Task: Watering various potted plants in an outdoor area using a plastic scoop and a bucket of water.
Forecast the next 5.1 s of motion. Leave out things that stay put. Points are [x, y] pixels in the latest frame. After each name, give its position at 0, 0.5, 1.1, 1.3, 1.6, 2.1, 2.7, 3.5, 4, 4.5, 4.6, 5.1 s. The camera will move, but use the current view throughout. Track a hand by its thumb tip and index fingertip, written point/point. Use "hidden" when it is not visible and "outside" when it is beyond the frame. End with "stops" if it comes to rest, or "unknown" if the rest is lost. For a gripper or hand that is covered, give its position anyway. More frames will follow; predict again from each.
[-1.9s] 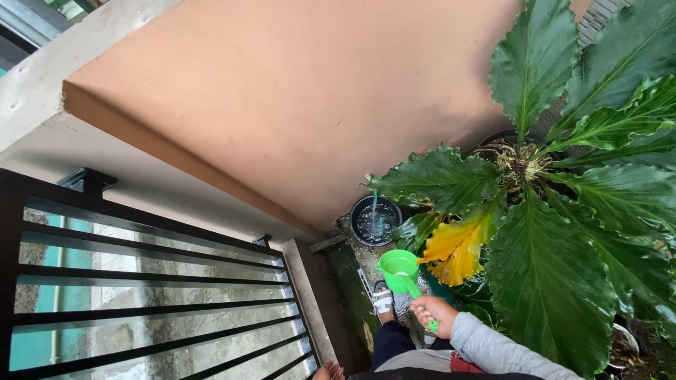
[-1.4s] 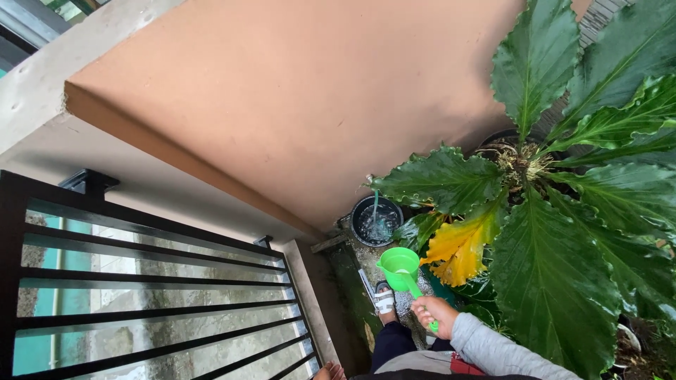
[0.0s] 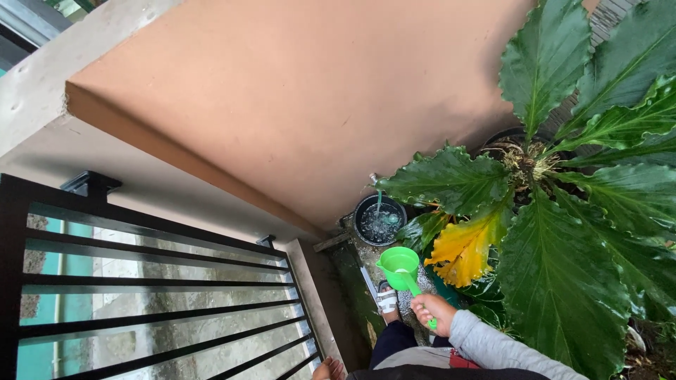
green plastic scoop: [400, 270] [401, 266] [398, 260] [399, 258] [400, 259] [406, 258] [407, 257] [406, 255] stops
left hand: [329, 354]/[334, 358] [328, 353]/[332, 357] [326, 348]/[329, 352] [325, 347]/[330, 348] [322, 340]/[327, 341] [321, 334]/[327, 335] [320, 333]/[326, 335] [322, 331]/[326, 332] [321, 329]/[327, 330] stops
right hand: [413, 303]/[412, 303] [411, 299]/[415, 299] [408, 293]/[413, 294] [407, 291]/[412, 291] [407, 290]/[413, 290] [410, 288]/[417, 288] [411, 285]/[416, 286] [410, 283]/[417, 283] stops

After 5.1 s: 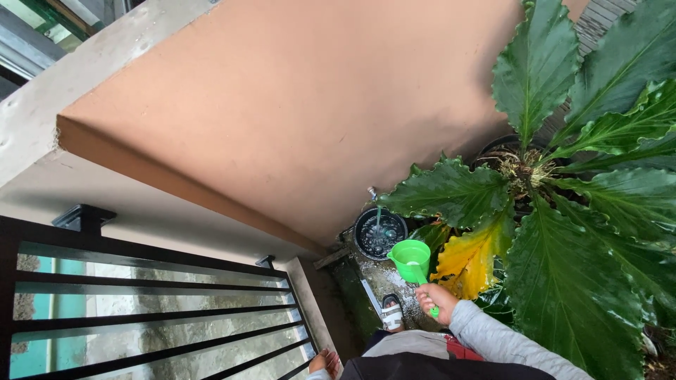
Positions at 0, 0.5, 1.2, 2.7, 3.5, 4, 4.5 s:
left hand: [325, 346]/[329, 346] [325, 348]/[330, 348] [326, 348]/[330, 350] [326, 345]/[329, 346] [321, 342]/[325, 343] [318, 331]/[322, 333] [319, 331]/[322, 333]

